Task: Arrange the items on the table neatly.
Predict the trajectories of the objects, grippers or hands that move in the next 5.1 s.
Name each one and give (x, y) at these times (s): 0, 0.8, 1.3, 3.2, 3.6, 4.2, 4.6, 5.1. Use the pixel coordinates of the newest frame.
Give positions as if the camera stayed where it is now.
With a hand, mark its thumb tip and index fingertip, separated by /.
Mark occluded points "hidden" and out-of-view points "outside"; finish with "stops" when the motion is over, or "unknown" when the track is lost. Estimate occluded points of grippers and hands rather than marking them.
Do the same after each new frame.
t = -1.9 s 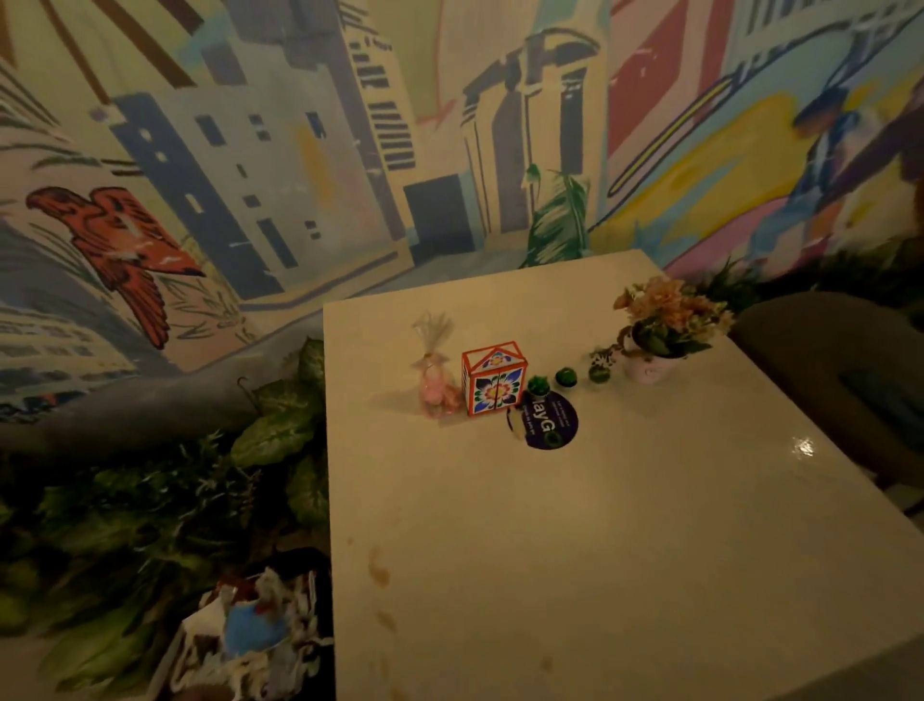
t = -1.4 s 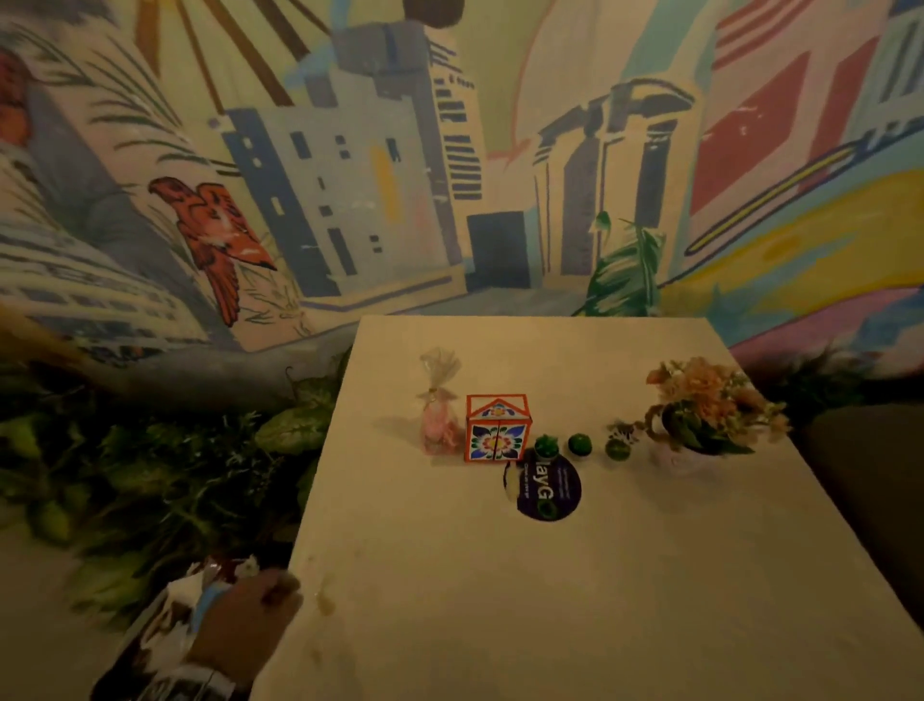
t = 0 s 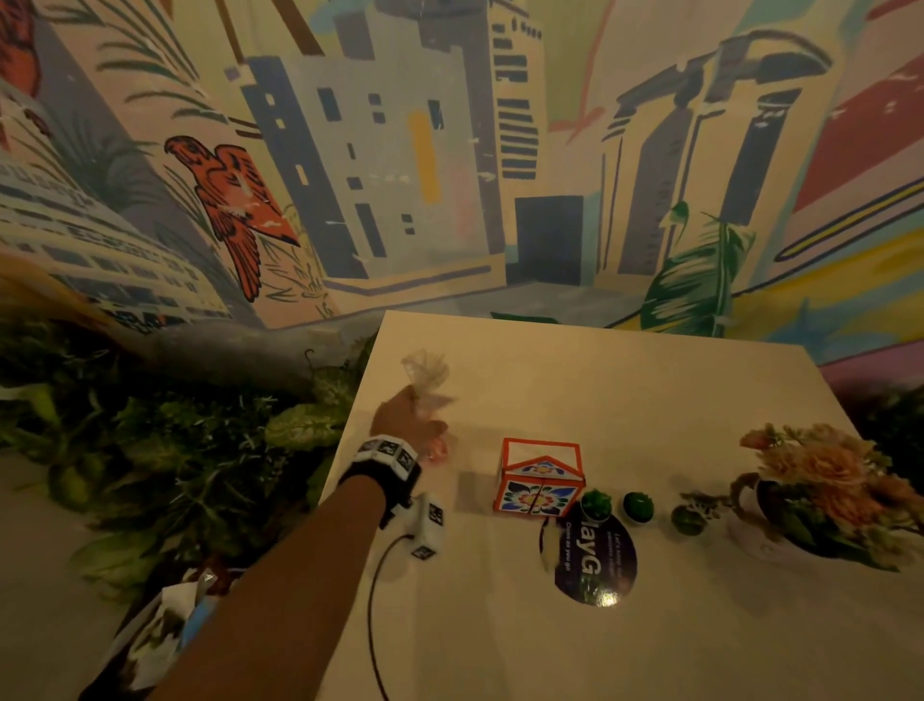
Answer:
house-shaped floral patterned box: (540, 480) (540, 480) hidden (461, 414) stops
tiny round green cactus: (637, 507) (637, 507) (637, 507) (637, 507) (637, 507) (602, 481) (581, 465) (559, 448)
small sprig plant in green pot: (693, 516) (693, 516) (693, 516) (693, 516) (693, 516) (693, 516) (693, 516) (666, 470)

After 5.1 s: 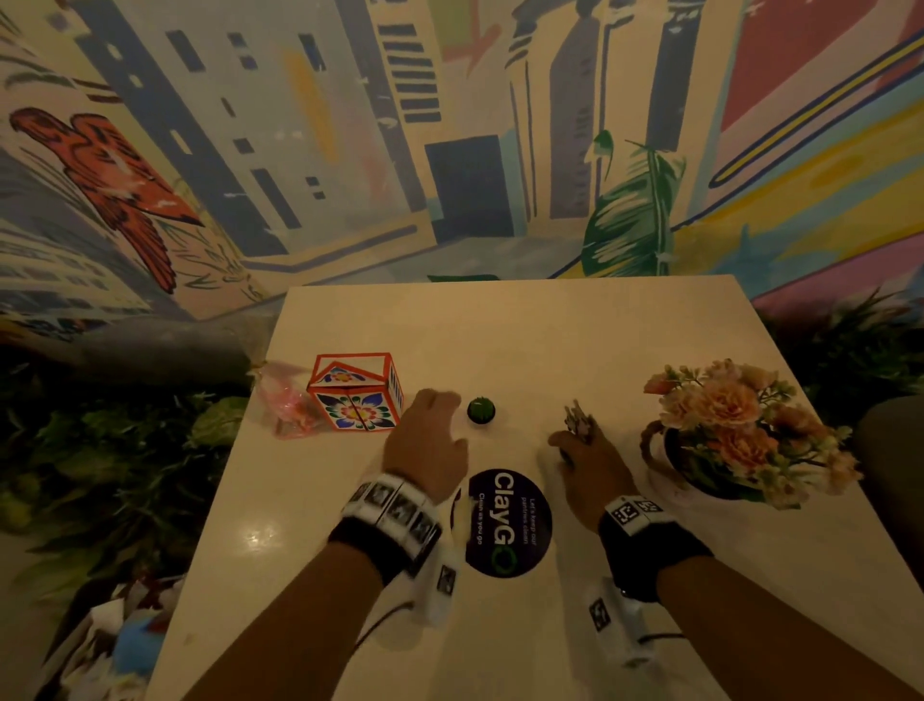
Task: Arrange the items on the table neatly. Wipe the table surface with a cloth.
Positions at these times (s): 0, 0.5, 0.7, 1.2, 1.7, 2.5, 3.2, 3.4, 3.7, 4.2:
small sprig plant in green pot: (579, 425) (520, 383) (515, 386) (511, 395) stops
white pot of peach flowers: (741, 435) (741, 435) (741, 435) (741, 435) (741, 435) (671, 409) (594, 369) stops
left hand: (464, 437)/(459, 396) (373, 607)/(366, 582) (365, 599)/(360, 572) (464, 450)/(464, 406) (475, 409)/(471, 373) (666, 472)/(630, 437) (583, 424)/(550, 397) (580, 439)/(541, 405) unknown
right hand: (564, 460)/(549, 436) (519, 414)/(492, 404) (525, 421)/(487, 401) (544, 449)/(502, 401) (540, 482)/(526, 443) (663, 470)/(673, 416) (577, 430)/(606, 374) (582, 436)/(606, 391) unknown

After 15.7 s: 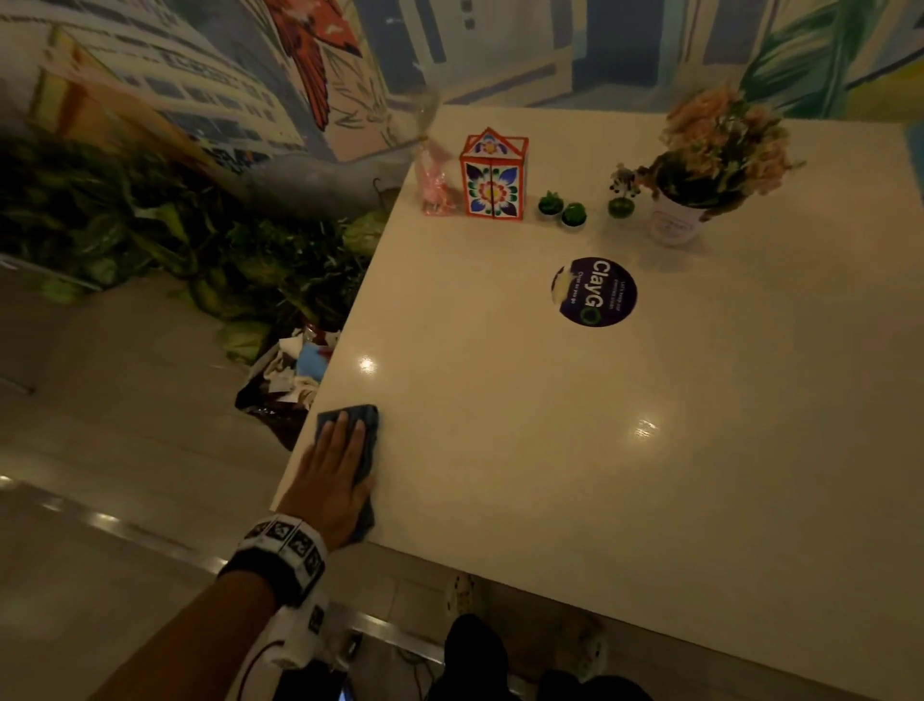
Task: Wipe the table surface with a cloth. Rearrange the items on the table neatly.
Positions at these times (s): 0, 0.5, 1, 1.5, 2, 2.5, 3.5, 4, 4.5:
white pot of peach flowers: (710, 165) (710, 165) (710, 165) (710, 165) (734, 175) (812, 246) (824, 265) (831, 259) (831, 259)

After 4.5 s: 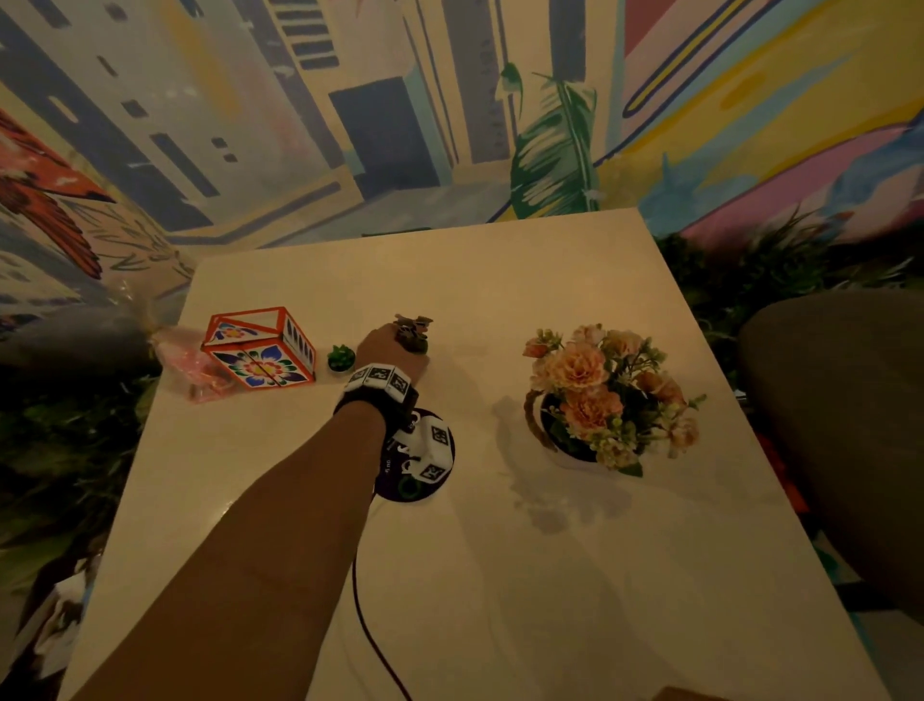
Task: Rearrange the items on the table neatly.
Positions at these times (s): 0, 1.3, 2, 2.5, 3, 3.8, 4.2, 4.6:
tiny spiky green succulent: (341, 358) (341, 358) (333, 397) (328, 429) (317, 456) (405, 448) (396, 450) hidden
tiny round green cactus: (365, 369) (365, 369) (365, 369) (366, 373) (394, 425) (438, 447) (433, 447) hidden
small sprig plant in green pot: (411, 335) hidden (495, 432) stops

